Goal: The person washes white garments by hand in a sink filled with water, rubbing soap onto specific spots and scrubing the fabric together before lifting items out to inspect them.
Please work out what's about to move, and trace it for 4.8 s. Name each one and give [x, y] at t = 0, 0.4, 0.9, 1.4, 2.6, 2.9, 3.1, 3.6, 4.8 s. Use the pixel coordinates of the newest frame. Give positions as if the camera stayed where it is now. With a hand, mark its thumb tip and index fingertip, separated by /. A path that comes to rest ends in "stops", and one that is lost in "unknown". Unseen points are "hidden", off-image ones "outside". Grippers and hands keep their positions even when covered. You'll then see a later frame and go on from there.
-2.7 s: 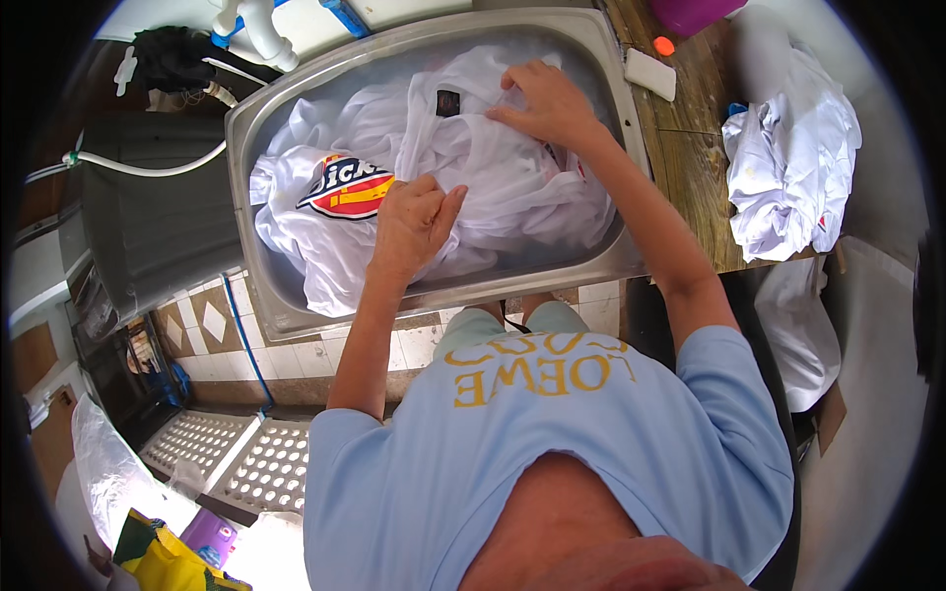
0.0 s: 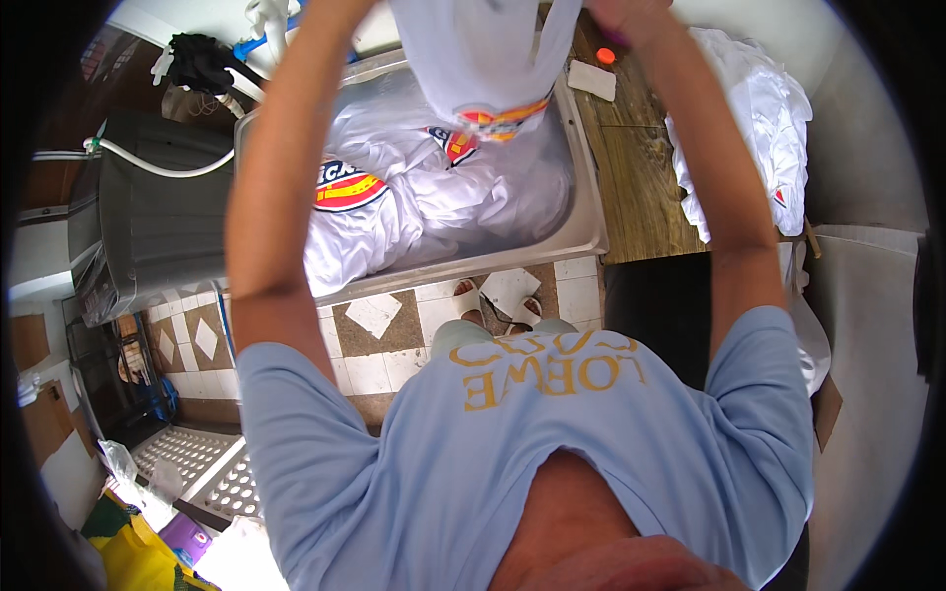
white T-shirt with Dickies logo: [480, 66] [471, 129] [466, 129] [489, 117] [474, 120] [465, 134] [468, 132] [462, 137] [471, 68]
right hand: outside [479, 105]/[485, 81] [483, 104]/[491, 80] [484, 71]/[469, 74] [506, 69]/[477, 73] [481, 68]/[466, 78] [486, 91]/[484, 82] [473, 119]/[466, 97] outside

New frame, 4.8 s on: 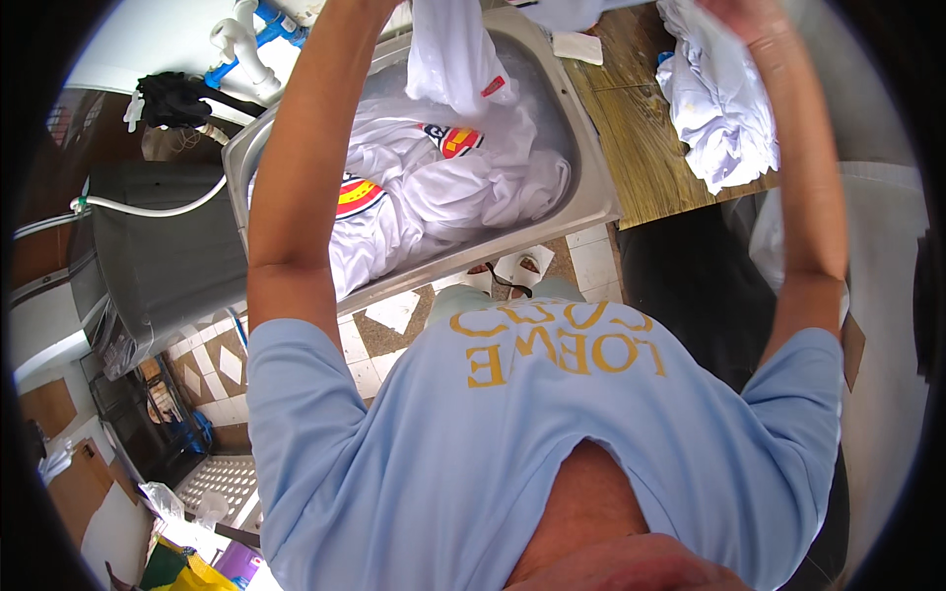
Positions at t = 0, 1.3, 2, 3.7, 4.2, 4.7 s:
white T-shirt with Dickies logo: [455, 52] [473, 31] [450, 85] [549, 135] [615, 305] [477, 245]
left hand: outside [436, 15]/outside [377, 101]/[413, 86] [548, 128]/[560, 117] [615, 327]/[595, 284] [485, 242]/[468, 231]
right hand: outside [582, 21]/[536, 10] [507, 31]/[472, 27] [501, 92]/[479, 77] [631, 321]/[612, 301] [544, 306]/[544, 300]

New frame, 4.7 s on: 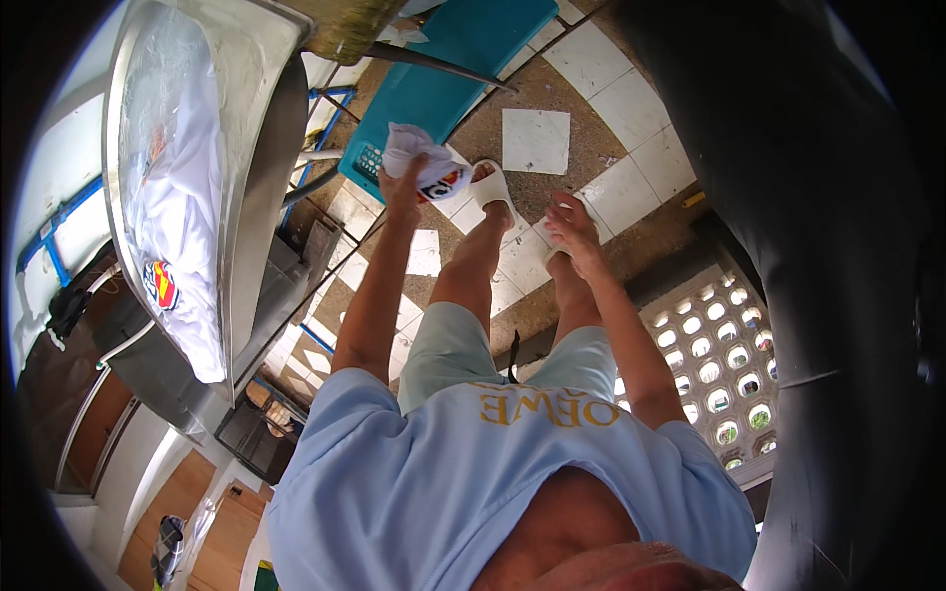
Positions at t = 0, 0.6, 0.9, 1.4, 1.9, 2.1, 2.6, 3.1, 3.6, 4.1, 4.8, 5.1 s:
white T-shirt with Dickies logo: [424, 163] [401, 165] [448, 239] [457, 280] [407, 285] [415, 302] [463, 281] hidden hidden hidden hidden [456, 262]
left hand: [427, 155]/[407, 150] [398, 162]/[386, 152] [441, 243]/[435, 213] [448, 286]/[452, 248] [391, 288]/[405, 257] [399, 302]/[414, 274] [451, 282]/[456, 259] [447, 271]/[448, 252] [445, 263]/[446, 244] stops
right hand: [552, 212]/[559, 197] [571, 211]/[573, 200] [547, 191]/[545, 179] [140, 77]/[154, 91] outside/[218, 4] unknown

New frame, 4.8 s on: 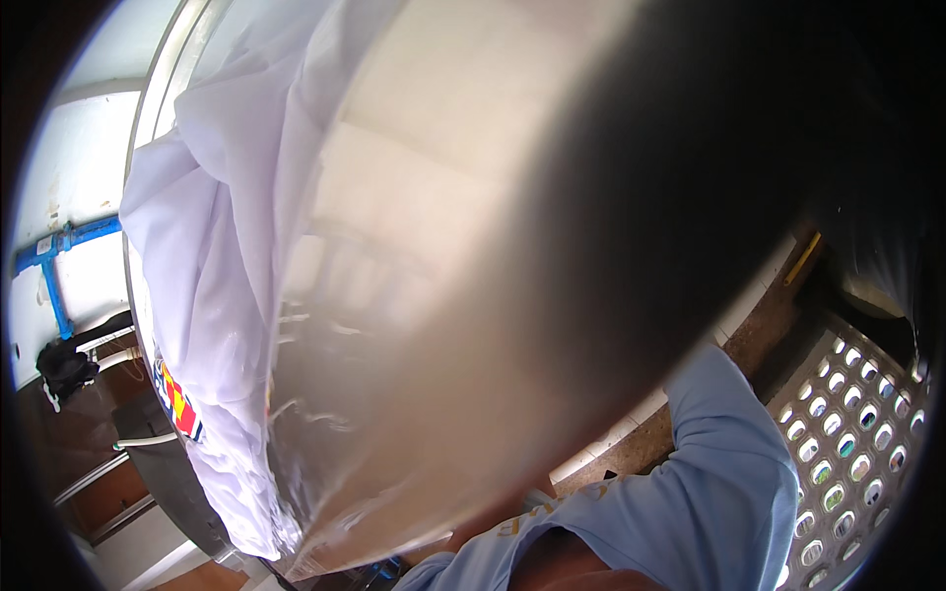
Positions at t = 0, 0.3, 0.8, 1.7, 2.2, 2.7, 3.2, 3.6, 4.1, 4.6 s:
white T-shirt with Dickies logo: [201, 421] [201, 421] [201, 421] [201, 421] [201, 421] [201, 421] [201, 421] [278, 386] [192, 415] [111, 408]
left hand: [570, 401]/[560, 377] [580, 400]/[568, 376] [573, 389]/[566, 364] [505, 220]/[495, 222] [519, 259]/[507, 262] [556, 556]/[575, 484] [180, 500]/[172, 483] [206, 429]/[199, 416] [149, 416]/[150, 407] [66, 346]/[70, 318]
right hand: [529, 172]/[537, 139] [470, 315]/[461, 298] [479, 234]/[477, 201] [740, 332]/[735, 328] [790, 239]/[775, 220] unknown

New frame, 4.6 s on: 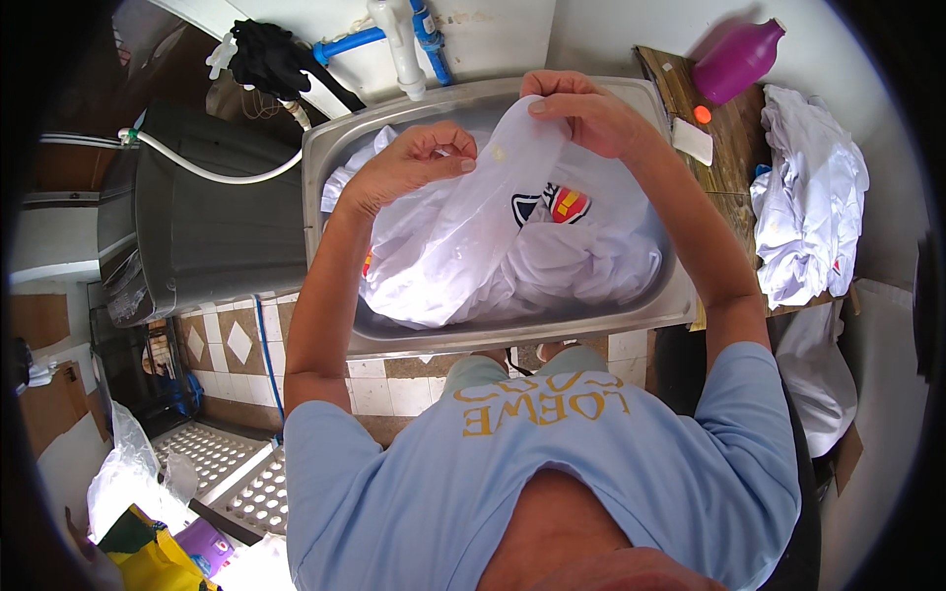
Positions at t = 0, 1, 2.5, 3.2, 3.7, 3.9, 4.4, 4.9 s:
white T-shirt with Dickies logo: [451, 214] [507, 217] [499, 228] [497, 235] [501, 221] stops
left hand: [472, 166]/[481, 157] [542, 155]/[545, 165] [538, 160]/[540, 158] [543, 160]/[545, 153] [525, 152]/[532, 146] [526, 153]/[530, 146] [547, 166]/[549, 165] [556, 152]/[547, 156]
right hand: [535, 111]/[536, 115] [582, 158]/[573, 148] [579, 179]/[583, 171] [560, 182]/[563, 176] [575, 161]/[565, 164] [577, 159]/[568, 158] [576, 155]/[567, 150] [572, 129]/[549, 142]

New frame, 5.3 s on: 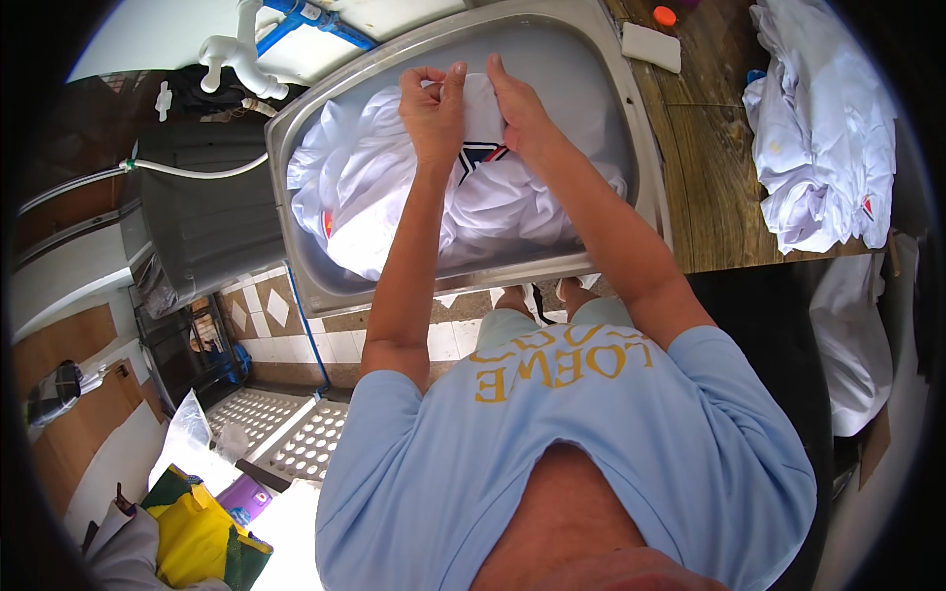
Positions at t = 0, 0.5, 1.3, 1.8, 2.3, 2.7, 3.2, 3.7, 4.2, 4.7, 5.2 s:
white T-shirt with Dickies logo: [392, 185] [383, 184] [413, 175] [412, 155] [429, 166] [436, 157] [439, 104] [474, 75] [455, 85] [439, 127] [450, 129]
left hand: [465, 68]/[444, 81] [496, 70]/[471, 71] [506, 63]/[495, 59] [517, 60]/[510, 56] [493, 66]/[500, 74] [485, 86]/[499, 86] [569, 12]/[567, 21] [613, 54]/[622, 44] [605, 63]/[604, 57] [451, 59]/[460, 53] [443, 27]/[448, 35]
right hand: [493, 56]/[471, 78] [500, 65]/[471, 80] [500, 74]/[476, 79] [511, 68]/[489, 67] [530, 40]/[505, 57] [534, 37]/[508, 51] [557, 55]/[515, 42] [580, 64]/[556, 51] [583, 62]/[556, 37] [501, 31]/[484, 44] [500, 35]/[489, 36]

